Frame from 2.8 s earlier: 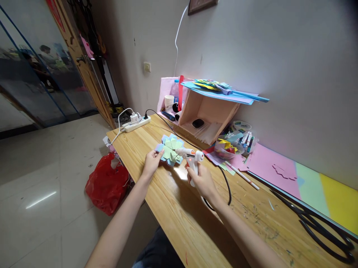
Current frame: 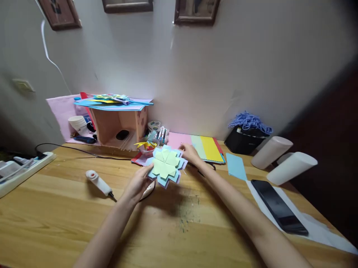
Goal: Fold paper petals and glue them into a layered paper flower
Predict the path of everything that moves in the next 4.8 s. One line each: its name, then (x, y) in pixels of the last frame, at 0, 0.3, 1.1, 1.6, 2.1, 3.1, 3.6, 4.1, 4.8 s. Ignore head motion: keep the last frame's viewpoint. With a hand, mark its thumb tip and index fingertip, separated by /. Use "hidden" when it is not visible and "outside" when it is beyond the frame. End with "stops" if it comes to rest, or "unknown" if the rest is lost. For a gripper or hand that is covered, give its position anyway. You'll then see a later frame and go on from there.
layered green and blue paper flower: (166, 164) (175, 176) (175, 185) (175, 185) (175, 185) (175, 186) (177, 184) (177, 183) (180, 186)
small pink paper flower: hidden (186, 144) (185, 123) (186, 123) (191, 133) (190, 184) (192, 181) (194, 181) (188, 185)
left hand: (154, 166)/(158, 163) (164, 173)/(167, 173) (256, 260)/(259, 266) unknown
right hand: (179, 147)/(180, 145) (188, 146)/(191, 143) (192, 124)/(190, 127) (192, 123)/(192, 126) (197, 134)/(196, 136) (195, 185)/(190, 179) (199, 180)/(199, 180) (199, 182)/(199, 179) (195, 186)/(196, 184)

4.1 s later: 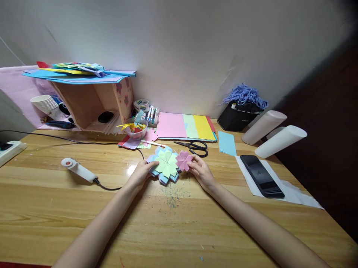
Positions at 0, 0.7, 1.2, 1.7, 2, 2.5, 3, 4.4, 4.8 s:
layered green and blue paper flower: (167, 165) (169, 167) (171, 167) (171, 166) (171, 167) (175, 170) stops
small pink paper flower: (184, 161) (178, 165) (183, 160) (182, 160) (183, 159) (180, 161) (167, 167) (201, 145) (201, 145)
large black scissors: (192, 147) (192, 147) (192, 147) (192, 147) (192, 147) (192, 147) (191, 146) (224, 165) (223, 165)
left hand: (161, 162)/(159, 162) (166, 165)/(167, 164) (166, 165)/(166, 165) (166, 165)/(165, 164) (166, 165)/(166, 164) (160, 160)/(154, 148) (169, 163)/(169, 163) (205, 140)/(199, 150) (206, 141)/(200, 150)
right hand: (189, 162)/(189, 158) (184, 166)/(185, 164) (187, 165)/(186, 155) (187, 161)/(185, 161) (187, 162)/(184, 160) (184, 166)/(182, 164) (195, 146)/(194, 142) (231, 159)/(211, 175) (226, 160)/(210, 175)

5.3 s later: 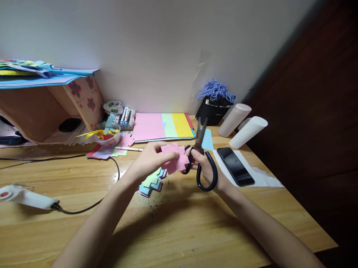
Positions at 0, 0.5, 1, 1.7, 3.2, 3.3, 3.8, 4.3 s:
small pink paper flower: (175, 159) (175, 150) (173, 147) (171, 147) (163, 142) stops
large black scissors: (199, 154) (203, 154) (188, 174) (189, 173) (189, 178) (189, 178) (189, 175) (187, 172)
left hand: (179, 155)/(176, 159) (180, 150)/(174, 158) (177, 147)/(170, 157) (177, 147)/(169, 156) (170, 142)/(163, 153) (170, 142)/(163, 152) (170, 142)/(163, 151) (168, 141)/(162, 147)
right hand: (191, 149)/(186, 160) (185, 156)/(189, 157) (192, 163)/(173, 180) (182, 165)/(181, 179) (194, 169)/(181, 189) (192, 170)/(182, 187) (190, 167)/(183, 185) (180, 165)/(180, 179)

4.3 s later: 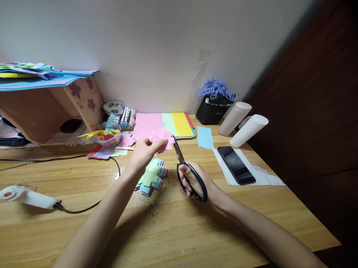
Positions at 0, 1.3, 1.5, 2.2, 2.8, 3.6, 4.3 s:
small pink paper flower: (162, 140) (170, 148) (160, 145) (154, 148) (154, 148) (149, 153) (163, 151)
large black scissors: (186, 170) (196, 154) (187, 168) (186, 175) (185, 177) (183, 179) (185, 176)
left hand: (167, 140)/(162, 146) (178, 147)/(176, 150) (167, 144)/(163, 148) (164, 148)/(157, 155) (164, 148)/(158, 155) (158, 154)/(151, 160) (171, 150)/(162, 159)
right hand: (180, 164)/(180, 178) (188, 150)/(182, 160) (198, 161)/(182, 185) (192, 171)/(184, 189) (186, 180)/(183, 188) (178, 192)/(186, 190) (194, 175)/(180, 187)

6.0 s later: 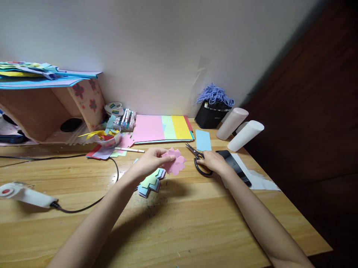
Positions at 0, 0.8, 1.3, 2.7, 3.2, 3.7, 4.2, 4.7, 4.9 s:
small pink paper flower: (173, 161) (174, 161) (174, 160) (175, 153) (176, 159) (176, 159) (173, 157) (165, 162) (157, 165)
left hand: (178, 156)/(177, 163) (181, 156)/(175, 161) (180, 154)/(175, 161) (178, 151)/(174, 159) (179, 156)/(178, 162) (179, 156)/(178, 163) (176, 155)/(173, 155) (129, 159)/(128, 155) (132, 165)/(133, 166)
right hand: (196, 161)/(203, 161) (188, 147)/(187, 154) (189, 146)/(188, 152) (188, 147)/(184, 152) (184, 154)/(184, 158) (188, 156)/(186, 161) (182, 156)/(182, 156) (172, 161)/(173, 162) (164, 164)/(166, 164)

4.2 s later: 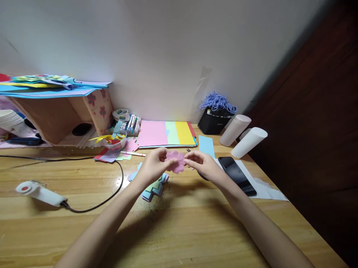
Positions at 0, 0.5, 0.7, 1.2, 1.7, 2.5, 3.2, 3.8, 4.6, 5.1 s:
small pink paper flower: (176, 162) (168, 166) (161, 169) (147, 179) (152, 175) (149, 178) (149, 179) (147, 179) (149, 190) (152, 194)
left hand: (179, 160)/(176, 160) (134, 162)/(134, 159) (137, 168)/(138, 169) (144, 182)/(145, 184) (139, 176)/(143, 175) (141, 184)/(145, 183) (142, 186)/(143, 184) (139, 178)/(143, 175) (147, 187)/(150, 186) (151, 192)/(153, 193)
right hand: (185, 161)/(185, 161) (175, 166)/(176, 167) (168, 169)/(170, 169) (150, 179)/(151, 174) (154, 174)/(156, 175) (152, 177)/(149, 173) (151, 177)/(147, 175) (150, 180)/(152, 180) (153, 185)/(150, 186) (154, 187)/(154, 189)

